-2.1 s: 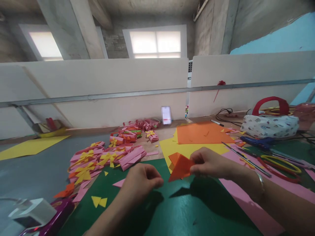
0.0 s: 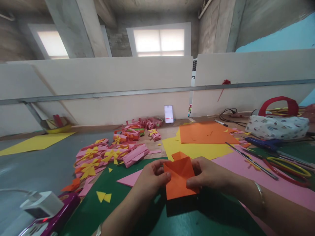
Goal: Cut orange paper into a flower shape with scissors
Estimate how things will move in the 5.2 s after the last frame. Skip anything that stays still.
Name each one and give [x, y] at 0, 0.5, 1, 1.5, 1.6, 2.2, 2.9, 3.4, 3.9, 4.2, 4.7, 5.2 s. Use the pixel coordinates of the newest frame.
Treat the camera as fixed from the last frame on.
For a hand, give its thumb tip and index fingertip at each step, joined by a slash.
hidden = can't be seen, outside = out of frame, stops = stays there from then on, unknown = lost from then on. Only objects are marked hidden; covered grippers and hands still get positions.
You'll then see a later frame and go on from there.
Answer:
folded orange paper: [180, 178] [177, 179] [179, 175] [177, 170] [174, 165] [176, 167] [177, 169] [178, 170] [179, 176] [177, 177] [176, 176] [178, 179]
left hand: [176, 175]/[173, 163] [175, 171]/[169, 172] [176, 166]/[171, 164] [176, 169]/[177, 166] [172, 167]/[173, 165] [172, 158]/[180, 162] [178, 168]/[180, 164] [181, 169]/[181, 165] [186, 185]/[184, 184] [185, 189]/[182, 191] [183, 195]/[183, 191] [182, 196]/[184, 192]
right hand: [191, 188]/[190, 186] [191, 188]/[186, 183] [187, 181]/[184, 181] [186, 163]/[178, 157] [189, 163]/[179, 149] [184, 165]/[189, 172] [185, 165]/[188, 168] [186, 165]/[188, 163] [185, 171]/[182, 160] [183, 173]/[180, 162] [180, 189]/[175, 156] [184, 179]/[184, 172]

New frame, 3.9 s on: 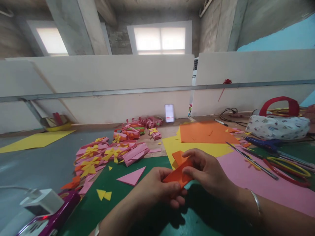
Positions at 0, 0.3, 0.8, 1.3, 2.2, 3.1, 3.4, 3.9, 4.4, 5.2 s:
folded orange paper: [179, 175] [178, 176] [176, 174] [178, 178] [178, 166] [178, 171] [179, 165] [176, 164] [179, 171] [171, 181]
left hand: [186, 183]/[185, 183] [186, 188]/[183, 190] [183, 194]/[183, 190] [182, 195]/[185, 191] [164, 163]/[169, 181] [179, 178]/[184, 183] [182, 173]/[182, 180] [181, 167]/[183, 179] [184, 175]/[184, 187] [192, 201]/[177, 201]
right hand: [185, 170]/[182, 159] [184, 172]/[181, 161] [181, 188]/[176, 155] [185, 178]/[184, 171] [189, 164]/[183, 159] [187, 168]/[184, 167] [187, 157]/[185, 159] [182, 167]/[187, 176] [186, 158]/[189, 166] [173, 188]/[171, 180]

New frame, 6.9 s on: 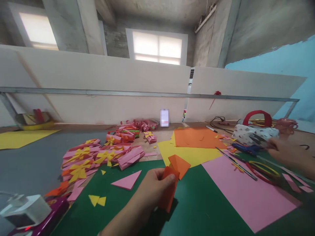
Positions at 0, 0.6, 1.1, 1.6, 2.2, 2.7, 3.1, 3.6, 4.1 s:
folded orange paper: [169, 188] [168, 182] [165, 181] [161, 180] [161, 170] stops
small black thread snips: [262, 142] [181, 166] [179, 166] [179, 172] stops
left hand: [178, 175]/[178, 180] [178, 175]/[176, 183] [176, 170]/[173, 174] [174, 170]/[171, 173] [175, 169]/[174, 172] [176, 170]/[173, 173] stops
right hand: [256, 153]/[266, 152] [176, 178]/[182, 179] [178, 175]/[173, 171] [179, 178]/[175, 185] [179, 178]/[172, 183] stops

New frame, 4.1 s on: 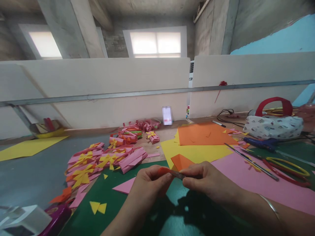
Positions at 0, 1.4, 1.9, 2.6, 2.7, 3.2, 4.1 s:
folded orange paper: [163, 172] [164, 176] [165, 181] [167, 185] [166, 185] [168, 196] [167, 208]
small black thread snips: [182, 176] [181, 178] [181, 177] [180, 179] [180, 179] [180, 181] [180, 185]
left hand: [177, 174]/[175, 178] [179, 176]/[178, 181] [180, 177]/[178, 183] [182, 179]/[178, 187] [182, 179]/[179, 186] [184, 184]/[176, 193] [183, 199]/[185, 200]
right hand: [182, 183]/[176, 188] [181, 184]/[173, 188] [183, 186]/[173, 186] [182, 187]/[172, 189] [183, 187]/[173, 189] [182, 190]/[176, 197] [180, 194]/[175, 201]

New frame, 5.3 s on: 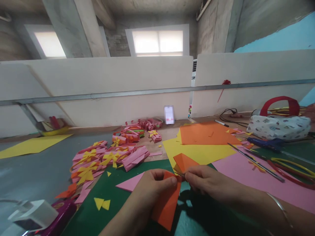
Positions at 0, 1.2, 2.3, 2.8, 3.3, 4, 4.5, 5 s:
folded orange paper: [167, 201] [168, 206] [180, 214] [175, 176] [168, 169] [158, 167] stops
small black thread snips: [182, 176] [183, 185] [190, 175] [193, 166] [192, 167] [182, 175] stops
left hand: [180, 180]/[179, 181] [182, 188]/[179, 191] [192, 214]/[179, 182] [173, 164]/[167, 160] [184, 177]/[181, 184] [176, 173]/[173, 176] [177, 175]/[173, 176] [178, 173]/[174, 179]
right hand: [181, 176]/[192, 189] [181, 184]/[199, 198] [182, 195]/[184, 195] [188, 180]/[193, 180] [185, 181]/[188, 182] [181, 170]/[182, 191] stops

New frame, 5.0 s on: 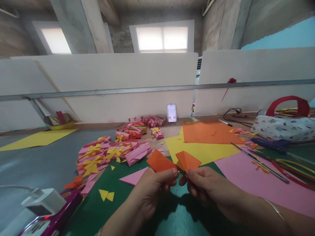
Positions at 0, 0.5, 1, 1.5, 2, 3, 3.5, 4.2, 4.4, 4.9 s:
folded orange paper: [160, 163] [161, 164] [162, 164] [163, 165] [163, 167] [166, 168] [167, 168] [170, 174] [174, 184] [182, 171]
small black thread snips: [184, 172] [183, 172] [183, 173] [183, 172] [183, 173] [183, 173] [183, 172] [192, 159] [196, 170] [197, 167]
left hand: [180, 170]/[176, 174] [179, 171]/[177, 175] [179, 174]/[176, 180] [181, 174]/[177, 178] [182, 177]/[178, 180] [185, 179]/[181, 184] [186, 179]/[182, 185] [178, 173]/[181, 172] [178, 174]/[182, 165] [179, 161]/[179, 163]
right hand: [183, 167]/[182, 187] [181, 172]/[195, 194] [182, 172]/[194, 193] [183, 172]/[193, 192] [183, 173]/[194, 193] [182, 172]/[192, 193] [181, 171]/[192, 193] [188, 157]/[188, 174] [188, 164]/[190, 192] [186, 180]/[198, 185]

